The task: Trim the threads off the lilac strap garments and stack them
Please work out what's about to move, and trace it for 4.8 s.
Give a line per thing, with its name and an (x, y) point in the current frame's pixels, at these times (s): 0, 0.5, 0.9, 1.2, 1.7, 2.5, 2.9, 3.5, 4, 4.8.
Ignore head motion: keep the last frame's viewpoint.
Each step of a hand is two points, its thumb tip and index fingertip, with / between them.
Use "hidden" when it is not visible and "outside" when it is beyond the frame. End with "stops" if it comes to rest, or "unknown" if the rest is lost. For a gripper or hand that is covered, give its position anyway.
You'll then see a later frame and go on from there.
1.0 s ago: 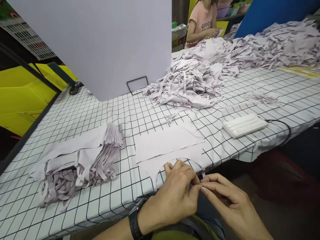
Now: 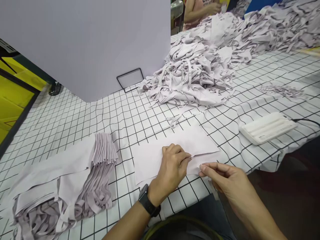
lilac strap garment: (176, 152) (175, 152) (175, 153) (175, 152) (175, 152) (176, 154) (178, 160) (173, 176) (168, 196) (172, 171)
left hand: (190, 157)/(194, 159) (191, 157)/(193, 162) (190, 158)/(189, 165) (189, 159)/(190, 165) (187, 158)/(188, 168) (190, 171)/(189, 162) (160, 177)/(167, 175) (161, 184)/(165, 174) outside (178, 231)/(180, 235)
right hand: (199, 165)/(199, 172) (194, 158)/(199, 168) (189, 159)/(202, 171) (190, 158)/(203, 172) (191, 160)/(202, 171) (214, 187)/(217, 181) (163, 218)/(167, 212) outside outside (179, 219)/(182, 215)

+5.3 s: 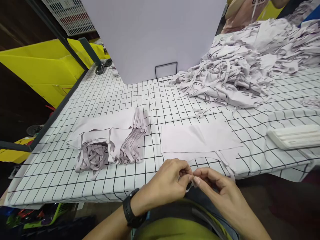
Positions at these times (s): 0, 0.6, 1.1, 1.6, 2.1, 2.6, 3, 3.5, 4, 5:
lilac strap garment: (199, 142) (198, 140) (200, 142) (198, 140) (198, 138) (196, 138) (196, 138) (196, 138) (196, 140) (208, 141)
small orange-handled tool: hidden hidden hidden (225, 202) (193, 158) (192, 156) (191, 155) (192, 159) (202, 176) hidden
left hand: (191, 176)/(192, 181) (192, 169)/(191, 175) (183, 153)/(184, 152) (183, 149)/(184, 151) (186, 149)/(186, 153) (185, 149)/(186, 153) (185, 149)/(184, 154) (184, 150)/(184, 156) (170, 153)/(178, 154) (159, 127)/(162, 123)

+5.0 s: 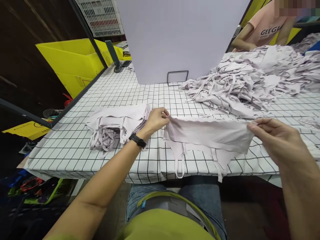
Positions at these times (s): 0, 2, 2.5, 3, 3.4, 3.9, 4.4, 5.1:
lilac strap garment: (207, 139) (211, 139) (194, 134) (195, 133) (195, 135) (195, 134) (195, 135) (195, 132)
left hand: (166, 122)/(169, 119) (146, 89)/(147, 80) (180, 154)/(173, 151) (171, 166)/(167, 168) (166, 159)/(168, 159) (173, 162)/(173, 165) (165, 168)/(172, 160) (173, 163)/(180, 157)

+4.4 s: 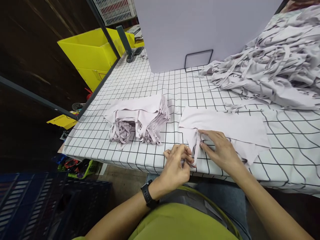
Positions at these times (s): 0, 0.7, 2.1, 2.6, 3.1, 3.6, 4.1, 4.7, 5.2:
lilac strap garment: (224, 131) (222, 128) (224, 128) (119, 121) (136, 110) (132, 107) stops
lilac strap garment: hidden hidden hidden hidden hidden hidden (262, 63) (251, 131) (242, 117)
left hand: (183, 165)/(191, 157) (193, 161)/(201, 154) (182, 116)/(186, 113) (73, 102)/(71, 101) (112, 105)/(112, 103) (139, 84)/(140, 84) (222, 83)/(221, 85) (229, 113)/(237, 115) (228, 103)/(221, 108)
right hand: (201, 141)/(197, 131) (260, 147)/(258, 146) unknown

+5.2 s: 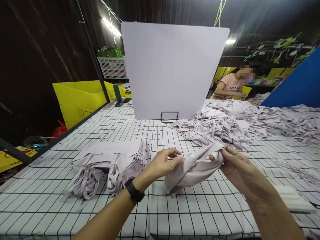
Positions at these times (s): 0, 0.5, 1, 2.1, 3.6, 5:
lilac strap garment: (194, 170) (198, 175) (189, 178) (193, 179) (177, 173) (173, 161)
left hand: (185, 157)/(183, 159) (187, 157)/(183, 151) (178, 156)/(171, 146) (188, 158)/(194, 164) (172, 148)/(168, 152) (159, 134)/(158, 128)
right hand: (219, 148)/(214, 151) (222, 144)/(214, 145) (199, 163)/(198, 155) (201, 157)/(203, 166) (187, 170)/(197, 180) (212, 195)/(219, 213)

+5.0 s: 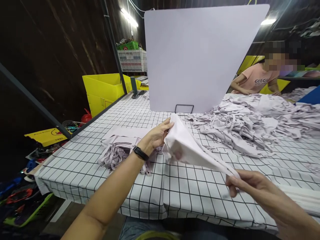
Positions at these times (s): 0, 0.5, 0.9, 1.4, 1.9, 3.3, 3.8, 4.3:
lilac strap garment: (187, 147) (189, 151) (197, 161) (199, 158) (197, 157) (240, 189) (253, 194) (232, 218)
left hand: (175, 122)/(175, 117) (173, 116)/(171, 106) (204, 147)/(204, 137) (183, 158)/(185, 153) (187, 146)/(187, 143) (167, 148)/(165, 147) (166, 137)/(168, 136) (170, 167)/(174, 164)

